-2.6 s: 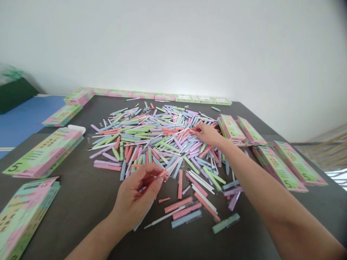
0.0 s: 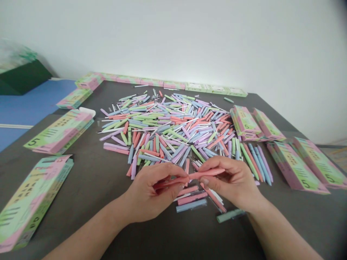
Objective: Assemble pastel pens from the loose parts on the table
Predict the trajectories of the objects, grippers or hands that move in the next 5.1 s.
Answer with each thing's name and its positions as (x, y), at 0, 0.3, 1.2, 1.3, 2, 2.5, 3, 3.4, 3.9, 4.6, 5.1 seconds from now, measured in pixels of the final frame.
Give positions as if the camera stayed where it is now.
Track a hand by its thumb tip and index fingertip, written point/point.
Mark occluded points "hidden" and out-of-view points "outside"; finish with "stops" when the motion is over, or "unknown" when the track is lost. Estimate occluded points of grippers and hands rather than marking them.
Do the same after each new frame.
pink pen front section: (173, 182) (174, 182) (176, 182) (177, 182) (175, 180) (175, 178) (175, 177) (176, 178) (176, 177) (179, 169) (179, 167)
pink pen barrel: (207, 173) (208, 174) (207, 175) (208, 176) (203, 172) (204, 173) (201, 173) (201, 173) (203, 173) (207, 166) (204, 167)
left hand: (181, 185)/(187, 181) (180, 185)/(188, 181) (181, 187)/(193, 180) (181, 188)/(194, 181) (179, 182)/(191, 174) (177, 180)/(185, 172) (177, 180)/(182, 176) (177, 180)/(183, 175) (177, 180)/(184, 175) (174, 162)/(169, 180) (174, 167)/(178, 165)
right hand: (200, 180)/(202, 173) (200, 181)/(201, 175) (195, 178)/(196, 181) (194, 177)/(199, 186) (203, 175)/(201, 173) (202, 180)/(198, 170) (200, 176)/(201, 179) (200, 171)/(203, 182) (199, 176)/(197, 175) (204, 169)/(202, 167) (201, 165)/(205, 176)

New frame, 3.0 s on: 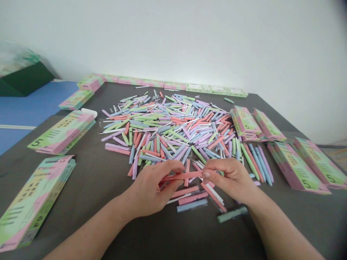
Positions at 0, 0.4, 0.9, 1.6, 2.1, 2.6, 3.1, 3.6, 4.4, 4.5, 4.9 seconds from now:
pink pen front section: (176, 177) (176, 177) (177, 177) (179, 169) (180, 167) (178, 165) (180, 166) (179, 158) (249, 147) stops
pink pen barrel: (202, 173) (201, 173) (204, 173) (207, 166) (205, 167) (205, 167) (206, 168) (201, 163) (255, 162) (255, 163) hidden
left hand: (178, 180)/(183, 176) (177, 180)/(183, 175) (178, 180)/(184, 175) (174, 162)/(170, 180) (175, 167)/(179, 166) (173, 163)/(177, 165) (173, 165)/(176, 165) (167, 157)/(167, 145) (166, 162)/(169, 153) (167, 163)/(170, 155) (166, 163)/(169, 158)
right hand: (201, 176)/(201, 179) (200, 171)/(203, 182) (200, 176)/(197, 175) (204, 169)/(202, 167) (202, 165)/(205, 176) (199, 169)/(197, 166) (198, 168)/(196, 170) (201, 165)/(196, 164) (252, 153)/(256, 162) (253, 153)/(257, 162) (243, 157)/(243, 160)

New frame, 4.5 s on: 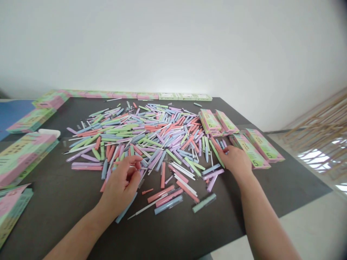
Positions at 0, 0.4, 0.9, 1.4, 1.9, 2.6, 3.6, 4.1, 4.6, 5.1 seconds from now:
blue pen front section with cap: (211, 170) (211, 170) (211, 170) (211, 170) (206, 169) (151, 165) (124, 161) (125, 162) (124, 162) (133, 171)
blue pen barrel: hidden hidden hidden (218, 156) (213, 166) (178, 162) (184, 159) (181, 160) (178, 160) (175, 161)
left hand: (140, 171)/(143, 162) (139, 171)/(142, 166) (138, 171)/(143, 169) (138, 172)/(144, 171) (138, 172)/(144, 171) (152, 176)/(154, 165) (136, 168)/(134, 165) (138, 164)/(138, 173) (137, 164)/(137, 170) (147, 172)/(149, 166)
right hand: (218, 147)/(224, 154) (211, 152)/(212, 155) (208, 153)/(210, 159) (213, 161)/(209, 163) (211, 167)/(206, 169) (158, 165)/(159, 168) (178, 157)/(171, 157) (171, 160)/(167, 161) (171, 159)/(169, 159) (162, 165)/(161, 165)

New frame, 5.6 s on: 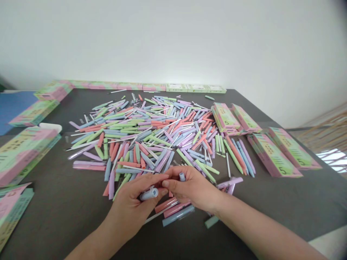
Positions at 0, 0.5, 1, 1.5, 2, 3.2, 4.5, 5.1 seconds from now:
blue pen front section with cap: (149, 194) (136, 184) (135, 185) (133, 186) (135, 184) (143, 194) (146, 189) (156, 180)
blue pen barrel: (182, 177) (192, 168) (202, 159) (212, 150) (188, 180) (196, 191) (197, 178) (204, 175)
small clear pen tip: (163, 183) (160, 177) (164, 179) (163, 181) (161, 181) (168, 185) (169, 179) (175, 173)
left hand: (161, 189)/(168, 179) (154, 177)/(157, 176) (156, 179)/(158, 176) (157, 182)/(159, 180) (159, 183)/(158, 181) (166, 192)/(170, 189) (160, 191)/(165, 183) (156, 184)/(169, 184)
right hand: (161, 183)/(162, 185) (203, 147)/(195, 148) (202, 148)/(198, 148) (190, 150)/(193, 152) (165, 181)/(163, 178) (174, 185)/(174, 182) (174, 179)/(174, 177) (181, 172)/(180, 172)

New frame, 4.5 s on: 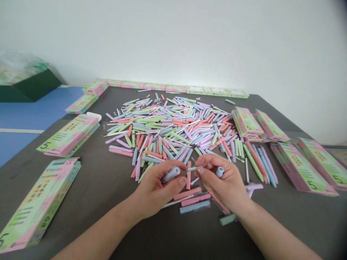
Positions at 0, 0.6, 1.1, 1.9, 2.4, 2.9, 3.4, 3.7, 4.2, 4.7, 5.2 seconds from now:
blue pen front section with cap: (171, 174) (181, 168) (175, 172) (173, 165) (175, 165) (175, 166) (177, 167) (178, 168) (175, 161) (176, 157) (176, 156)
blue pen barrel: (220, 172) (228, 169) (228, 170) (223, 172) (226, 171) (225, 173) (223, 172) (220, 170) (221, 162) hidden hidden
small clear pen tip: (192, 169) (199, 164) (199, 167) (195, 170) (199, 167) (199, 167) (200, 168) hidden hidden hidden hidden
left hand: (185, 177)/(188, 173) (183, 171)/(191, 174) (183, 175)/(187, 168) (175, 161)/(171, 164) (176, 164)/(171, 164) (175, 167)/(172, 165) (178, 168)/(174, 167) (179, 168)/(177, 166) (176, 163)/(179, 158) (175, 160)/(175, 155) (173, 160)/(174, 155)
right hand: (197, 170)/(196, 168) (205, 164)/(203, 164) (203, 166)/(202, 165) (199, 169)/(199, 169) (201, 167)/(202, 166) (201, 169)/(197, 165) (200, 169)/(198, 165) (198, 166)/(197, 165) (200, 158)/(197, 158) (181, 171)/(174, 167) (178, 167)/(176, 166)

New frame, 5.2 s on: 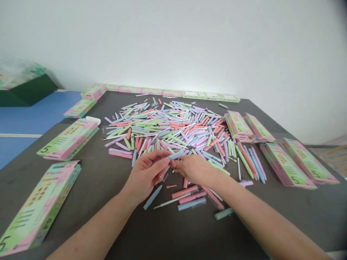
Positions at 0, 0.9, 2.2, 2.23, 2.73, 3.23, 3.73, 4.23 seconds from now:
blue pen front section with cap: (173, 157) (172, 156) (183, 168) (183, 168) (182, 172) (175, 168) (175, 169) (173, 167)
blue pen barrel: hidden (220, 148) hidden hidden (216, 166) (228, 149) (219, 148) (218, 148)
white pen refill: hidden (208, 164) (212, 162) (211, 162) (199, 163) (187, 158) (187, 160) (184, 156)
left hand: (172, 160)/(172, 156) (172, 160)/(173, 155) (182, 171)/(184, 167) (181, 171)/(184, 167) (184, 176)/(189, 173) (180, 170)/(183, 171) (182, 172)/(184, 172) (179, 167)/(182, 167)
right hand: (176, 168)/(174, 167) (201, 143)/(202, 140) (200, 162)/(191, 158) (202, 160)/(192, 156) (200, 159)/(193, 165) (215, 143)/(207, 142) (216, 147)/(213, 146) (214, 147)/(211, 146)

